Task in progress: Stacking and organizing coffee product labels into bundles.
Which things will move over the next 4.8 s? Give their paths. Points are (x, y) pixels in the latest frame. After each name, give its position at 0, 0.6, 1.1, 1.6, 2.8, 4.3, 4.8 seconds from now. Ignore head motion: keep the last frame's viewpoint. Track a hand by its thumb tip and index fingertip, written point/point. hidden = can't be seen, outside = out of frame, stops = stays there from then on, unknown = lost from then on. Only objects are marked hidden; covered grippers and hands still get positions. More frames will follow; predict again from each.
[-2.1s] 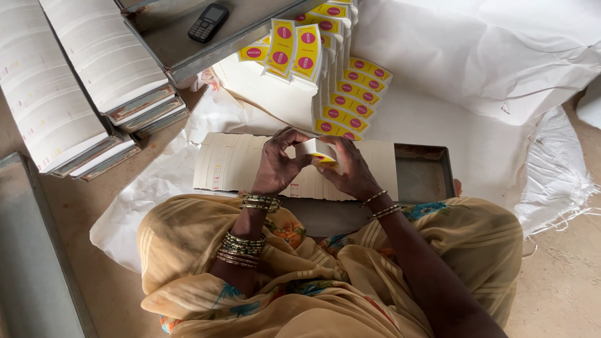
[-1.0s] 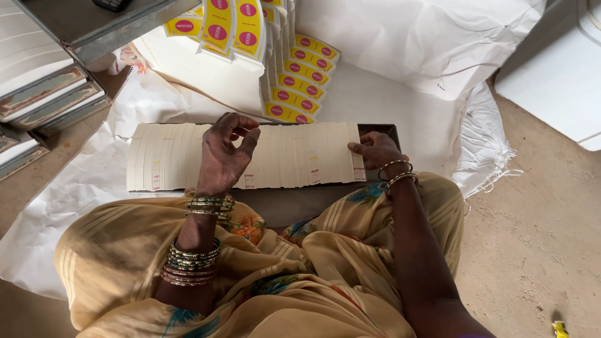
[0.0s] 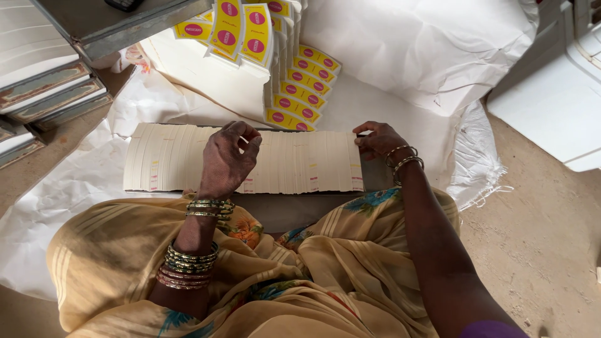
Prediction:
bundle of yellow coffee labels: (242, 28) (242, 28) (242, 28) (242, 28) (219, 39) (244, 84) (304, 139)
left hand: (259, 139)/(255, 139) (259, 139)/(255, 139) (258, 139)/(253, 139) (257, 142)/(252, 142) (214, 48)/(204, 52) (251, 84)/(251, 76) (297, 151)/(286, 126)
right hand: (357, 141)/(355, 133) (368, 154)/(371, 159) (358, 156)/(357, 157) (347, 153)/(362, 144) (274, 41)/(275, 59) (275, 100)/(279, 94) (319, 145)/(319, 127)

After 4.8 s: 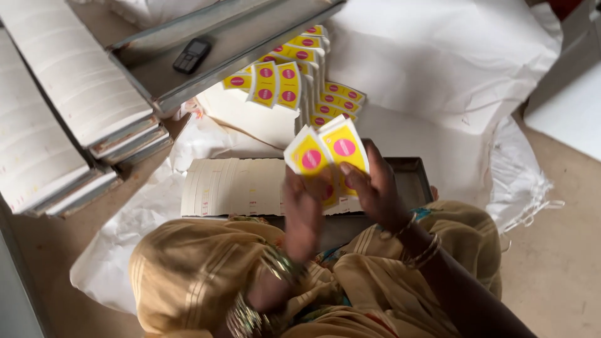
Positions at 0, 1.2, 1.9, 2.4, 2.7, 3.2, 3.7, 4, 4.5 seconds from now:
bundle of yellow coffee labels: (328, 161) (329, 171) (326, 173) (306, 179) (309, 187) (307, 181) stops
left hand: (327, 172)/(318, 153) (308, 168)/(314, 161) (324, 184)/(321, 157) (279, 191)/(278, 175) (285, 203)/(292, 166) (289, 193)/(289, 172) (290, 194)/(292, 158) (290, 203)/(291, 163) (281, 188)/(283, 174)
right hand: (347, 167)/(347, 151) (319, 180)/(320, 154) (312, 190)/(320, 173) (315, 190)/(317, 166) (314, 199)/(314, 163) (307, 194)/(311, 162) (303, 201)/(309, 160) (303, 199)/(309, 159) (316, 188)/(329, 152)

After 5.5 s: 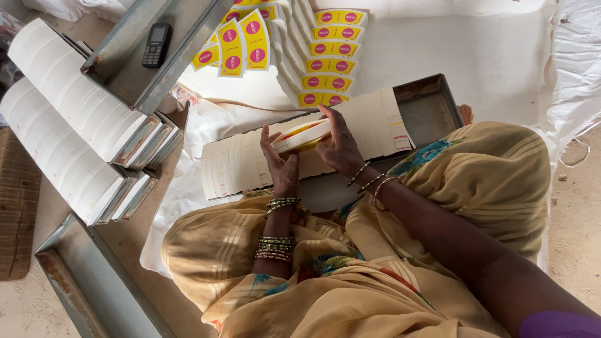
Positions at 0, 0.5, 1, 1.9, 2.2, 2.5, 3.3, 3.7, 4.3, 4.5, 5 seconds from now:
left hand: (296, 155)/(267, 125) (293, 149)/(281, 138) (294, 154)/(286, 142) (295, 153)/(285, 137) (303, 142)/(289, 131) (304, 142)/(289, 131) (304, 152)/(295, 139) (297, 153)/(287, 139) (306, 146)/(287, 127) (306, 141)/(285, 121) (299, 154)/(290, 140)
right hand: (320, 144)/(321, 104) (323, 137)/(315, 114) (323, 145)/(308, 116) (327, 142)/(312, 117) (324, 140)/(324, 123) (326, 140)/(327, 123) (323, 138)/(309, 111) (329, 148)/(318, 114) (325, 145)/(322, 127) (325, 145)/(317, 118) (330, 143)/(323, 108)

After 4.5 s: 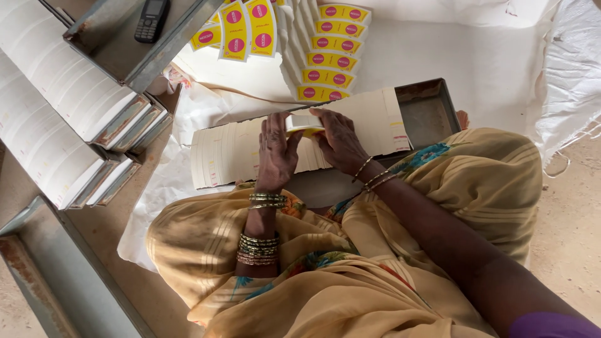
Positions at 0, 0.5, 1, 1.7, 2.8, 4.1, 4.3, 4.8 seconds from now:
left hand: (301, 133)/(283, 109) (291, 146)/(283, 130) (290, 144)/(284, 129) (289, 141)/(281, 129) (284, 149)/(283, 131) (289, 142)/(281, 130) (289, 143)/(279, 131) (288, 151)/(287, 135)
right hand: (319, 138)/(314, 111) (324, 137)/(321, 101) (322, 136)/(315, 113) (322, 135)/(320, 98) (339, 128)/(334, 112) (334, 133)/(326, 116) (334, 128)/(328, 113) (332, 136)/(325, 102)

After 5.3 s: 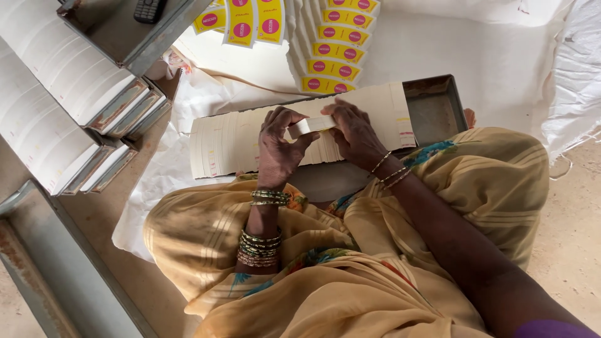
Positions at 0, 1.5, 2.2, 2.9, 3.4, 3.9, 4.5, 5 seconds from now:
bundle of yellow coffee labels: (311, 127) (317, 127) (424, 104) (420, 111) (414, 110) (413, 110) (411, 109) (407, 109)
left hand: (317, 136)/(305, 123) (313, 134)/(303, 120) (297, 121)/(282, 103) (285, 121)/(275, 107) (287, 120)/(281, 109) (285, 122)/(280, 113) (286, 121)/(281, 113) (291, 121)/(281, 114)
right hand: (335, 134)/(327, 112) (333, 135)/(334, 116) (427, 95)/(439, 88) (412, 107)/(426, 103) (408, 105)/(421, 102) (403, 92)/(404, 75) (408, 124)/(424, 99) (393, 106)/(416, 68)

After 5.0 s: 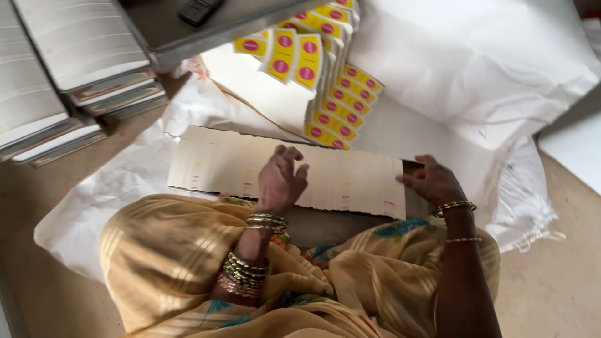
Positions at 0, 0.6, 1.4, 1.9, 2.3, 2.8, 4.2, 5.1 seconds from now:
bundle of yellow coffee labels: (295, 58) (301, 58) (324, 97) (321, 163) (333, 162) (325, 172) (321, 183) (320, 182)
left hand: (305, 167)/(298, 158) (269, 59)/(272, 82) (305, 101)/(298, 114) (322, 158)/(323, 152) (332, 181)/(330, 151) (295, 152)/(312, 151) (302, 196)/(301, 172) (303, 195)/(298, 171)
right hand: (390, 181)/(409, 157) (335, 71)/(329, 84) (365, 81)/(328, 85) (326, 160)/(327, 148) (323, 184)/(351, 151) (341, 159)/(325, 151) (317, 199)/(329, 156) (321, 196)/(329, 163)

